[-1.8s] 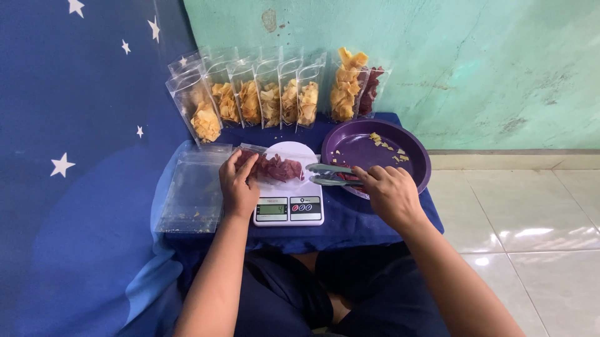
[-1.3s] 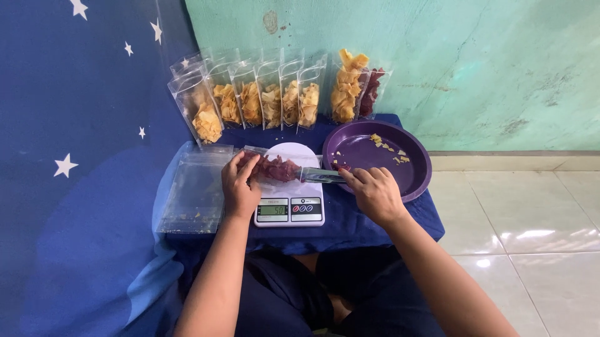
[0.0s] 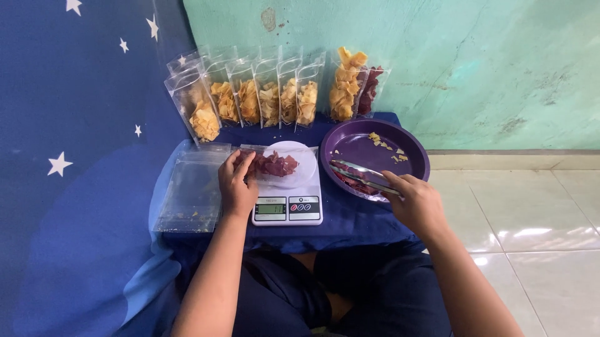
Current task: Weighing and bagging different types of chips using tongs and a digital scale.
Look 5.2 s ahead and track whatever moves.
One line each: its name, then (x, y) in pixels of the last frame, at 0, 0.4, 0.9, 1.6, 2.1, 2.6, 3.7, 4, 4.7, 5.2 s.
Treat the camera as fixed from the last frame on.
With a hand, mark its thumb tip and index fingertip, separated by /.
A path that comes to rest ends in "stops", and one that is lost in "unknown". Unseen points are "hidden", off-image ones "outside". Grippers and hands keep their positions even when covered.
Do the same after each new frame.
metal tongs: (364, 178) (334, 177) (310, 176) (321, 178) (335, 180) (355, 185) (382, 184) (367, 210) (364, 211) (363, 214)
right hand: (386, 192)/(384, 173) (357, 193)/(348, 169) (335, 179)/(323, 170) (352, 183)/(337, 175) (368, 186)/(354, 177) (375, 209)/(376, 185) (409, 198)/(400, 184) (389, 230)/(389, 207) (384, 226)/(382, 210) (386, 228)/(380, 214)

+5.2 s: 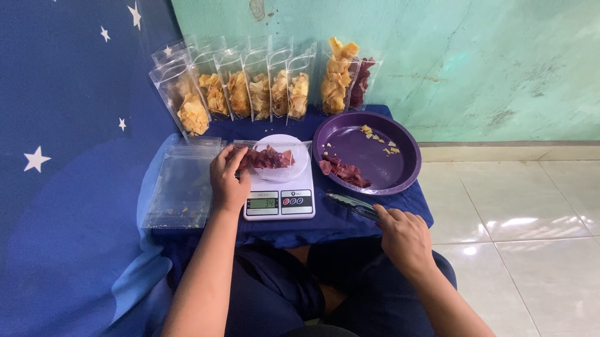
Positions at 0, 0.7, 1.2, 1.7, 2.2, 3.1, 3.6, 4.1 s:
clear pouch of purple chips: (267, 159) (268, 160) (267, 159) (267, 159) (267, 160) (269, 159) (248, 135) (274, 131)
metal tongs: (358, 206) (358, 205) (358, 203) (357, 197) (357, 179) (348, 178) (369, 173) (379, 174)
left hand: (246, 168)/(248, 148) (246, 168)/(249, 149) (245, 168)/(248, 150) (245, 168)/(248, 149) (246, 168)/(248, 150) (247, 168)/(246, 150) (242, 161)/(234, 146) (267, 154)/(268, 143)
right hand: (381, 220)/(375, 206) (379, 219)/(374, 201) (379, 217)/(374, 203) (380, 211)/(375, 197) (378, 197)/(375, 178) (369, 202)/(367, 180) (375, 197)/(388, 175) (385, 198)/(399, 177)

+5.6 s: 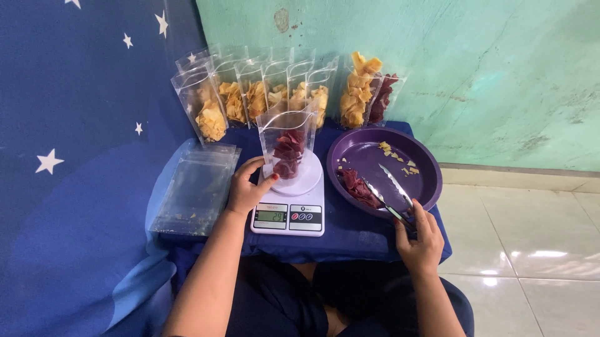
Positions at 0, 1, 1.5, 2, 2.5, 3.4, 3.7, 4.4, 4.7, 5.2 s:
clear pouch of purple chips: (287, 147) (287, 144) (293, 160) (297, 168) (299, 170) (296, 164) (292, 162) (274, 140) stops
metal tongs: (392, 198) (388, 205) (393, 203) (375, 181) (352, 173) (384, 179) (398, 188) (402, 205) (415, 197) (413, 190)
left hand: (279, 177)/(270, 163) (274, 175)/(262, 157) (277, 177)/(270, 156) (278, 176)/(276, 160) (282, 178)/(277, 164) (277, 177)/(273, 159) (276, 176)/(271, 157) (267, 170)/(270, 160) (234, 162)/(261, 156) (239, 160)/(259, 166)
right hand: (397, 219)/(414, 201) (390, 225)/(411, 205) (407, 223)/(417, 203) (393, 197)/(393, 177) (376, 185)/(370, 168) (405, 193)/(404, 176) (417, 204)/(419, 188) (409, 232)/(420, 209) (411, 222)/(427, 205) (413, 217)/(423, 206)

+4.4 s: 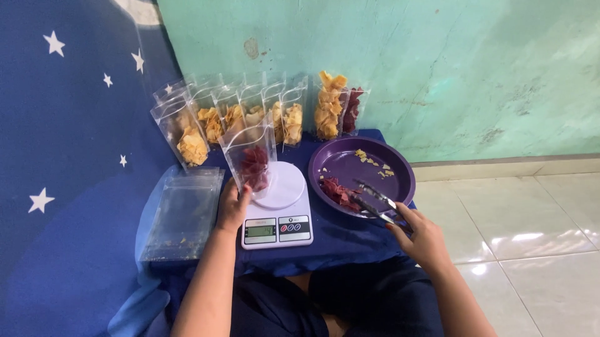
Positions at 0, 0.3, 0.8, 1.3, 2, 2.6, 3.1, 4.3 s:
clear pouch of purple chips: (252, 157) (252, 160) (250, 160) (250, 160) (252, 157) (218, 154) (207, 125) (205, 128)
metal tongs: (379, 203) (389, 194) (386, 189) stops
left hand: (249, 187)/(250, 177) (215, 183)/(241, 174) (220, 180)/(241, 185) (222, 183)/(242, 186) (243, 186)/(242, 181) (224, 184)/(222, 178) (211, 158)/(211, 155) (202, 161)/(201, 161)
right hand: (388, 228)/(395, 205) (388, 218)/(401, 200) (390, 213)/(397, 201) stops

